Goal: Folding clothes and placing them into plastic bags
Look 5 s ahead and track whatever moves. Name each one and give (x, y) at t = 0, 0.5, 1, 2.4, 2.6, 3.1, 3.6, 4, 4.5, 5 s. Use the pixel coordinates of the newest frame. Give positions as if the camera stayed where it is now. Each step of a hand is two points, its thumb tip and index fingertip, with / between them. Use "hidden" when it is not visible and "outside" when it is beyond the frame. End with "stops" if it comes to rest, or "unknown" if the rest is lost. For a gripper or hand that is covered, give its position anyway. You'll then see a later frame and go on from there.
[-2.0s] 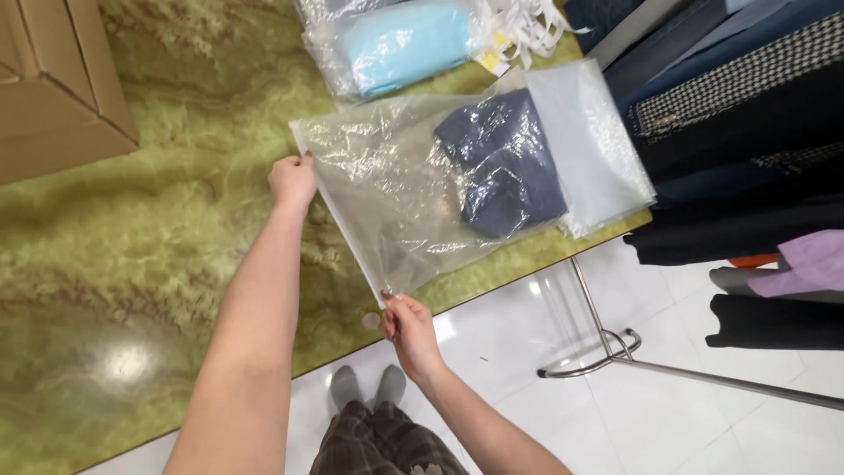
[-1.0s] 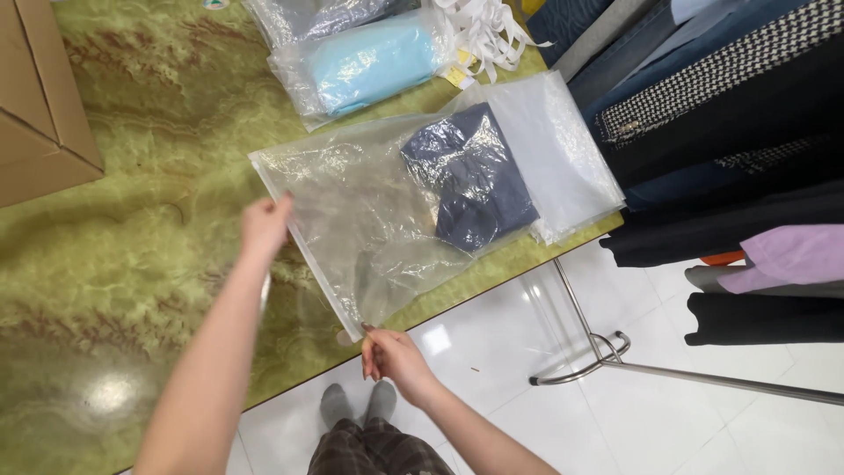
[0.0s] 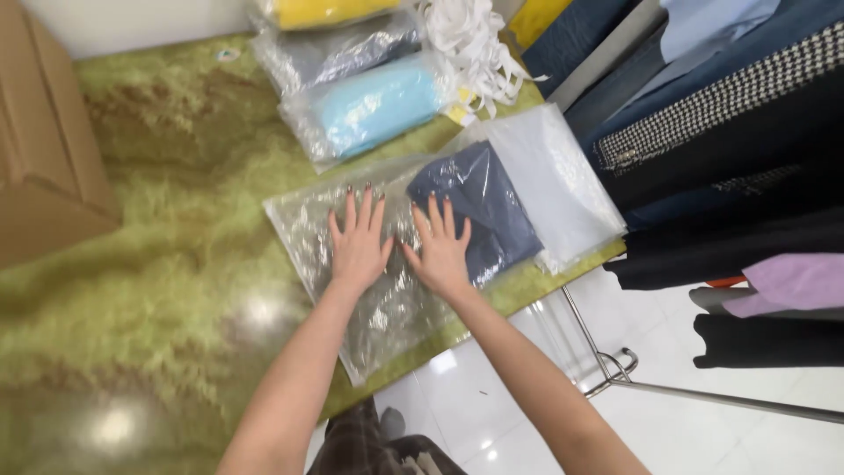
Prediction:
clear zip bag with folded navy garment: (409, 251) (410, 243) (406, 237) (408, 249) (411, 246) (422, 240) (472, 191) (505, 179) (502, 182) (472, 219)
left hand: (391, 236)/(383, 201) (385, 234)/(372, 200) (382, 231)/(369, 196) (296, 219)/(287, 218) (293, 212)/(288, 212) (336, 220)/(343, 233) (427, 124)/(425, 114) (432, 132)/(430, 120) (423, 164)/(416, 181) (389, 230)/(391, 243)
right hand: (405, 244)/(414, 209) (394, 229)/(408, 198) (389, 228)/(403, 196) (417, 352)/(388, 302) (412, 363)/(393, 309) (393, 365)/(398, 300) (516, 247)/(498, 242) (567, 220)/(541, 222) (578, 225)/(558, 232) (562, 216)/(550, 227)

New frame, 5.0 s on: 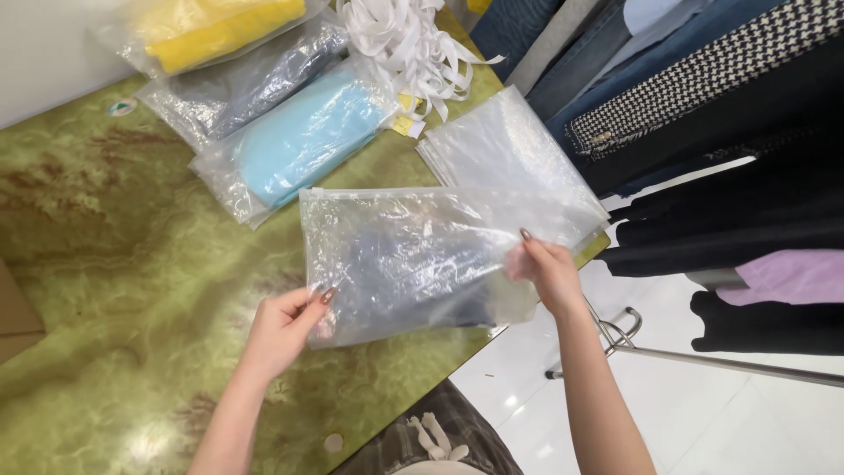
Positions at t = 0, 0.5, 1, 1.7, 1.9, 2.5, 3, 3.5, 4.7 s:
clear zip bag with folded navy garment: (422, 267) (417, 288) (416, 279) (411, 270) (411, 269) (403, 262) stops
left hand: (325, 305)/(329, 319) (332, 327)/(343, 332) (325, 287)/(336, 297) (330, 255)/(326, 271) (337, 247)/(326, 269) (341, 234)/(310, 210) (392, 252)/(385, 225) (393, 252)/(385, 224) (351, 237)/(335, 234)
right hand: (527, 239)/(515, 252) (516, 265)/(513, 267) (516, 288)/(508, 299) (494, 275)/(498, 275) (490, 269)/(521, 247) (418, 260)/(425, 234) (416, 256)/(425, 227) (416, 256)/(424, 228) (485, 251)/(490, 256)

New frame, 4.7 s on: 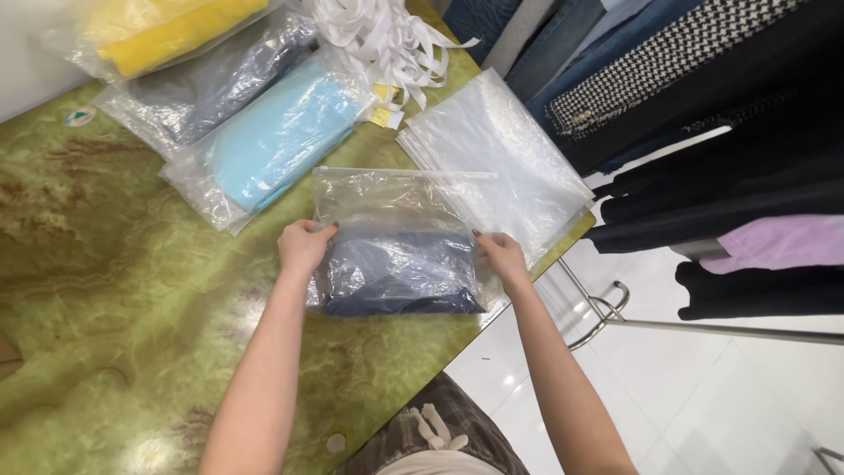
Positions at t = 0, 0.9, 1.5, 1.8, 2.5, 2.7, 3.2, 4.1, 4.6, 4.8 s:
clear zip bag with folded navy garment: (400, 251) (374, 280) (356, 247) (360, 279) (362, 275) (362, 270) (366, 274) stops
left hand: (339, 231)/(322, 230) (296, 294)/(294, 287) (265, 306)/(266, 293) (293, 355)/(289, 340) (272, 315)/(284, 320) (270, 301)/(278, 309) (329, 300)/(294, 262) (358, 284)/(335, 251) stops
right hand: (475, 235)/(480, 240) (440, 242)/(444, 245) (444, 233)/(442, 227) (448, 280)/(446, 261) (443, 244)/(444, 257) (442, 238)/(445, 253) (441, 233)/(447, 246) (363, 254)/(368, 222) (366, 256)/(370, 226) (370, 258)/(371, 228)

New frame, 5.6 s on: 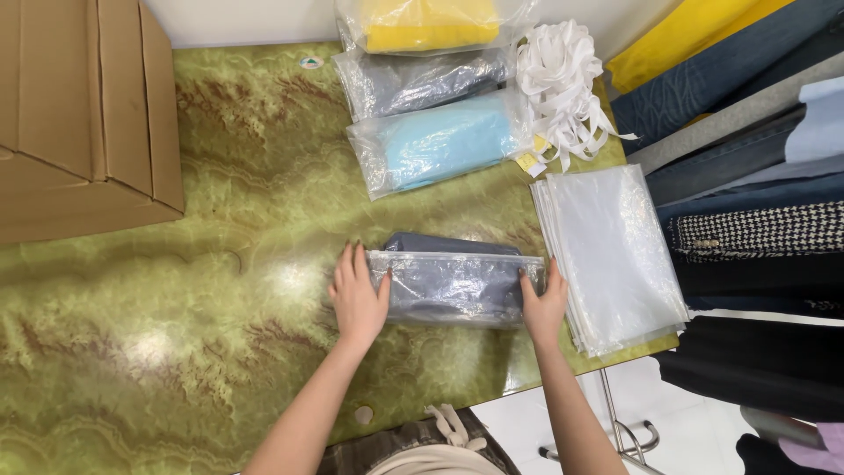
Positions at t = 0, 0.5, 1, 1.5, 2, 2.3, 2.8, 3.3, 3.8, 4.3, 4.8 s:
clear zip bag with folded navy garment: (455, 281) (453, 282) (453, 262) (449, 107) (436, 89) (435, 94) (448, 87) stops
left hand: (388, 276)/(361, 246) (388, 266)/(376, 265) (378, 247)/(369, 244) (369, 98)/(362, 101) (398, 103)/(373, 61) (410, 117)/(385, 79) (380, 238)/(345, 212) (376, 285)/(352, 253) (377, 307)/(357, 276) (385, 328)/(363, 301) (385, 329)/(363, 302)
right hand: (522, 276)/(553, 261) (525, 270)/(527, 271) (532, 250)/(533, 248) (535, 72)/(543, 74) (477, 84)/(505, 43) (474, 88)/(494, 60) (449, 224)/(471, 194) (437, 270)/(454, 243) (440, 294)/(459, 265) (449, 313)/(463, 283) (448, 314)/(462, 283)

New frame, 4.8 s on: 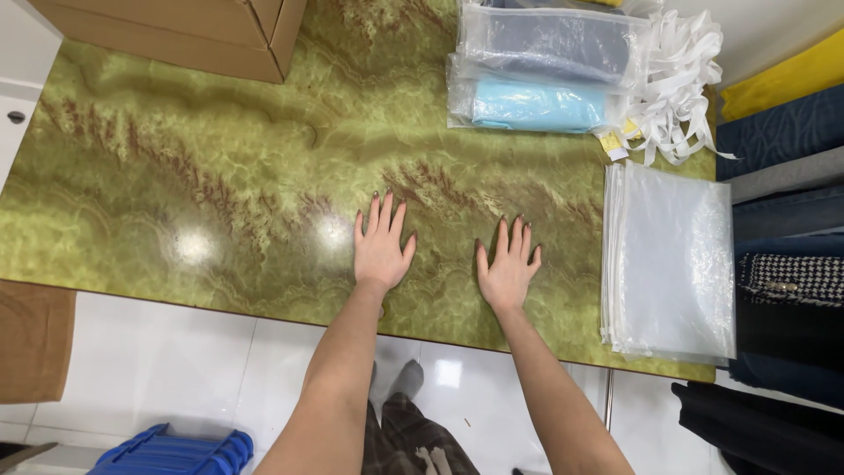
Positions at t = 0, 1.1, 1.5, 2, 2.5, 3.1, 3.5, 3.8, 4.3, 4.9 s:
left hand: (415, 236)/(404, 204) (430, 245)/(415, 216) (447, 264)/(432, 232) (507, 304)/(498, 267) (680, 440)/(682, 387) outside outside outside outside unknown
right hand: (478, 245)/(502, 221) (479, 269)/(499, 247) (491, 291)/(514, 271) (530, 340)/(556, 322) (661, 447)/(703, 431) outside unknown

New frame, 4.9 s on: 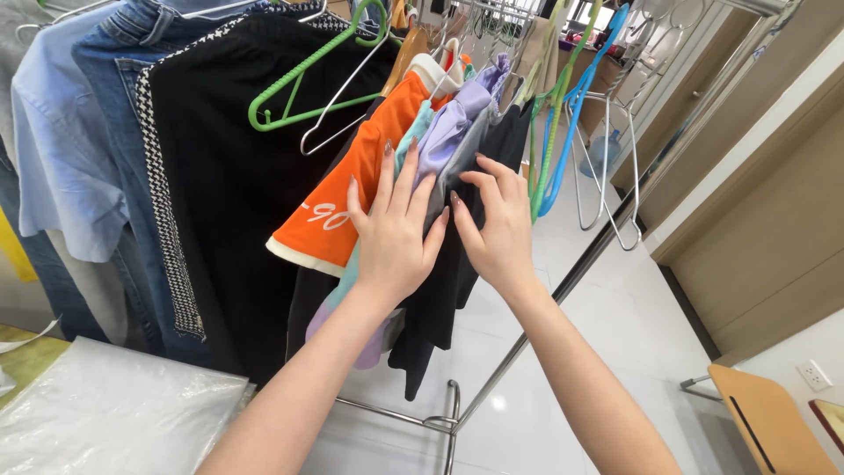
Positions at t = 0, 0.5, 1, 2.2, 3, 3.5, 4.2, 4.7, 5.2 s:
black T-shirt with cartoon print: (446, 277) (459, 280) (462, 261) (520, 411) outside outside outside outside outside
pale green plastic hanger: (538, 63) (543, 71) (535, 77) (547, 284) outside outside outside outside outside
left hand: (448, 211)/(433, 179) (471, 197)/(473, 165) (474, 206)/(475, 171) (463, 281)/(462, 245) outside outside outside outside outside
right hand: (456, 197)/(461, 177) (496, 149)/(529, 113) (509, 106)/(513, 113) (551, 324)/(542, 327) outside outside outside outside outside

